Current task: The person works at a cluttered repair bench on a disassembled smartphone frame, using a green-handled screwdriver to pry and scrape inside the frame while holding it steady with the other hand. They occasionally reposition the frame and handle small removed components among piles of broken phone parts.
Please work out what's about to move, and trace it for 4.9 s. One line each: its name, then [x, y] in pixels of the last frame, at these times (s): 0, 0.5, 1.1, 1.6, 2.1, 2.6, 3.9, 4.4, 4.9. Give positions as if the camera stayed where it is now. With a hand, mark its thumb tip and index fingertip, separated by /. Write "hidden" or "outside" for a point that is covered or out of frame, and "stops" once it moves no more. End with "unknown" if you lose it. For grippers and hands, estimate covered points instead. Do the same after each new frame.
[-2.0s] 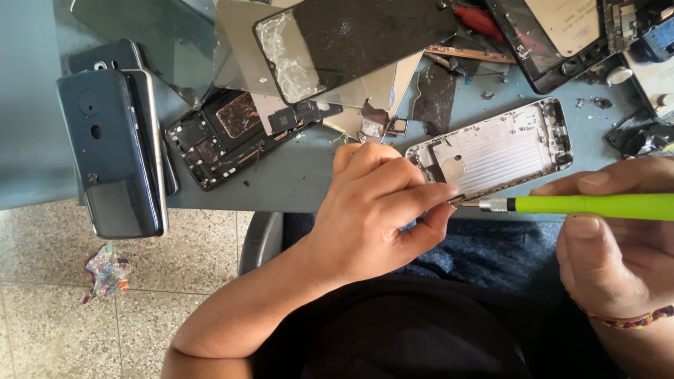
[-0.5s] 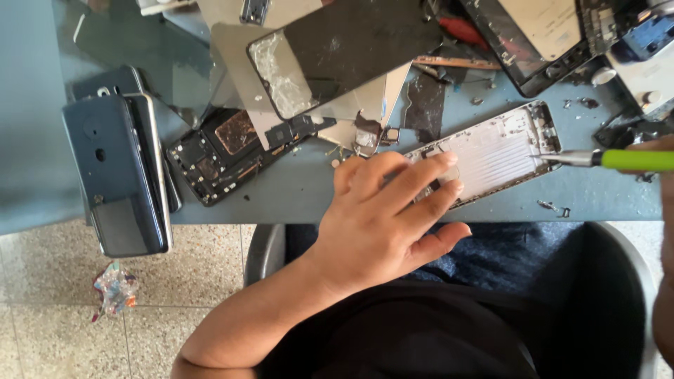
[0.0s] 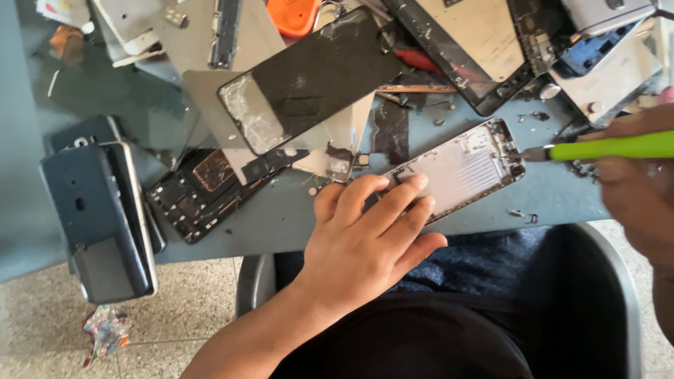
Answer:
green-handled screwdriver: [616, 147] [618, 146] [628, 145] [615, 144] [615, 145] [611, 146] [581, 139] [572, 142] [545, 143]
left hand: [442, 237]/[426, 202] [436, 233]/[428, 204] [436, 229]/[428, 202] [436, 231]/[428, 203] [437, 234]/[428, 205] [438, 235]/[429, 205] [436, 229]/[428, 201] [434, 225]/[426, 199] [433, 220]/[424, 194]
right hand: [586, 161]/[598, 132] [591, 162]/[608, 131] [614, 153]/[622, 143] [599, 158]/outside [599, 161]/[663, 116] [595, 160]/[606, 132] [547, 165]/[556, 136] [533, 163]/[549, 139] [531, 168]/[533, 134]

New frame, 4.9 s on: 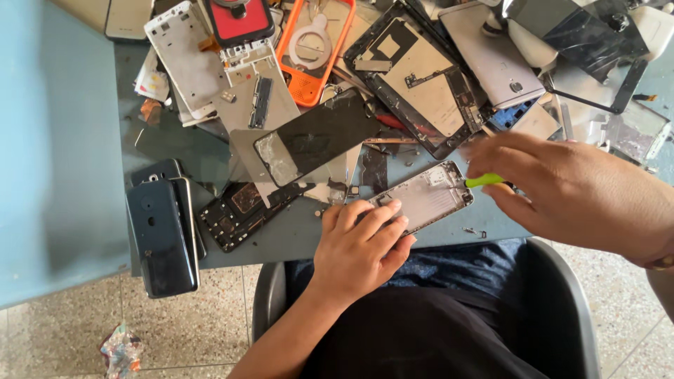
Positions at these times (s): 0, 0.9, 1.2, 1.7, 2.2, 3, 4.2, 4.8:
green-handled screwdriver: [490, 179] [512, 180] [516, 181] [574, 185] [589, 219] [559, 210] [505, 208] [510, 237]
left hand: [412, 239]/[404, 219] [415, 239]/[407, 221] [416, 238]/[408, 212] [413, 239]/[406, 210] [414, 239]/[392, 189] [414, 243]/[400, 189] [362, 240]/[356, 224] [377, 245]/[376, 226]
right hand: [481, 197]/[482, 173] [496, 189]/[501, 164] [494, 192]/[501, 162] [552, 205]/[553, 190] [622, 219]/[596, 209] [586, 209]/[559, 206] [507, 214]/[514, 196] [503, 241]/[529, 226]

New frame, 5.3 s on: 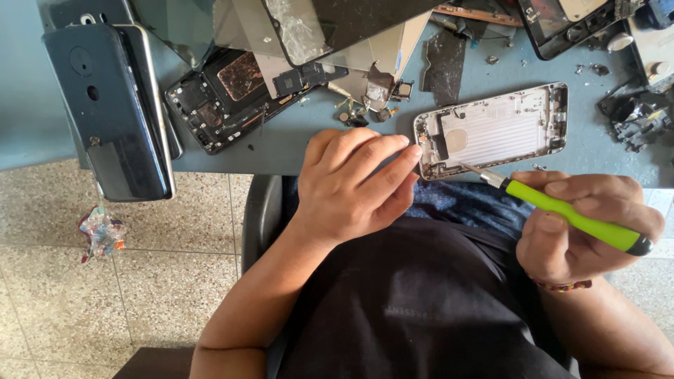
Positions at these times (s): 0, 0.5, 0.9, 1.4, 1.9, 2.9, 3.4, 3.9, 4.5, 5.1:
green-handled screwdriver: [563, 211] [564, 193] [570, 187] [584, 184] [583, 170] [583, 168] [581, 168] [581, 177] [625, 209] [621, 213]
left hand: [411, 171]/[418, 148] [413, 174]/[416, 157] [378, 134]/[383, 111] [415, 107]/[406, 76] [401, 90]/[398, 75] [369, 116]/[372, 97] [378, 125]/[377, 104] [401, 156]/[403, 135] [430, 188]/[434, 174] [441, 192]/[443, 172]
right hand: [556, 213]/[602, 195] [559, 196]/[601, 180] [567, 195]/[607, 172] [584, 193]/[624, 169] [581, 175]/[616, 158] [583, 174]/[616, 146] [583, 173]/[615, 147] [587, 184]/[619, 159] [653, 232]/[640, 200] [639, 225]/[629, 199]

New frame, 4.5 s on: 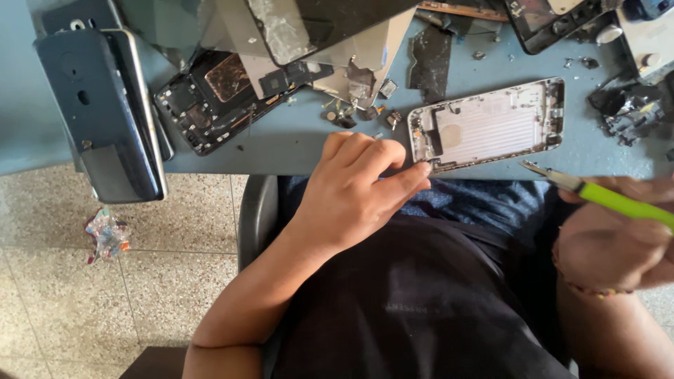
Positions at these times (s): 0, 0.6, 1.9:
green-handled screwdriver: [621, 204] [616, 208] [583, 236]
left hand: [422, 186]/[425, 172] [433, 189]/[434, 169] [462, 214]/[459, 193]
right hand: [650, 227]/[637, 194] [633, 220]/[625, 194] [601, 255]/[662, 218]

